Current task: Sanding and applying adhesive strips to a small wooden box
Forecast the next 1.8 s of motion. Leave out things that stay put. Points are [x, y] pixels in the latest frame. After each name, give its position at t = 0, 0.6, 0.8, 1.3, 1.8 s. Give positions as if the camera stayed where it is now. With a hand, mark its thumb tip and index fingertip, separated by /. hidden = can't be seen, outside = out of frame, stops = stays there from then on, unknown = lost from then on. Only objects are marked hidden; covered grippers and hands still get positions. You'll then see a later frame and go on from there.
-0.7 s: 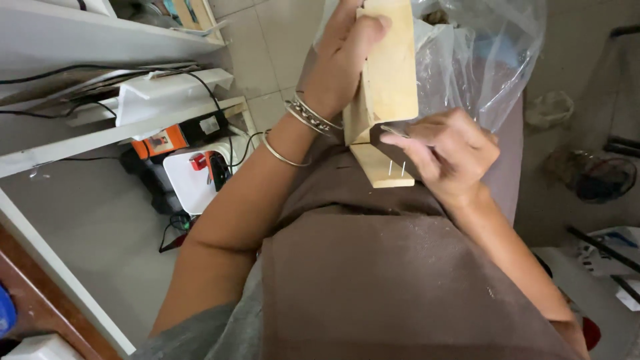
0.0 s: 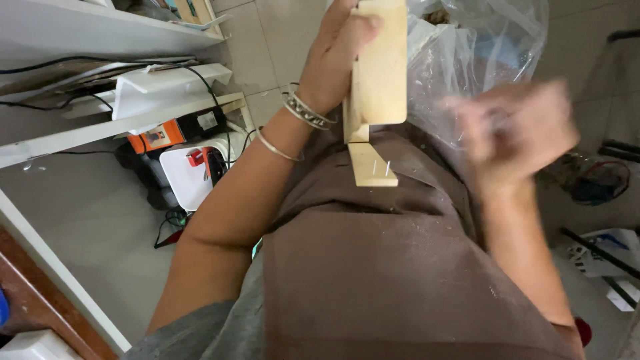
small wooden box: [376, 82] [382, 88] [388, 89] [385, 87] [386, 83]
small folded piece of sandpaper: [449, 104] [397, 136] [390, 140] [391, 136] [415, 131]
left hand: [374, 25]/[384, 15] [398, 31]/[387, 29] [420, 35]/[403, 40] [413, 33]/[406, 34] [406, 30]/[407, 29]
right hand: [451, 98]/[478, 105] [403, 134]/[418, 136] [398, 135]/[425, 156] [403, 132]/[423, 152] [431, 124]/[448, 147]

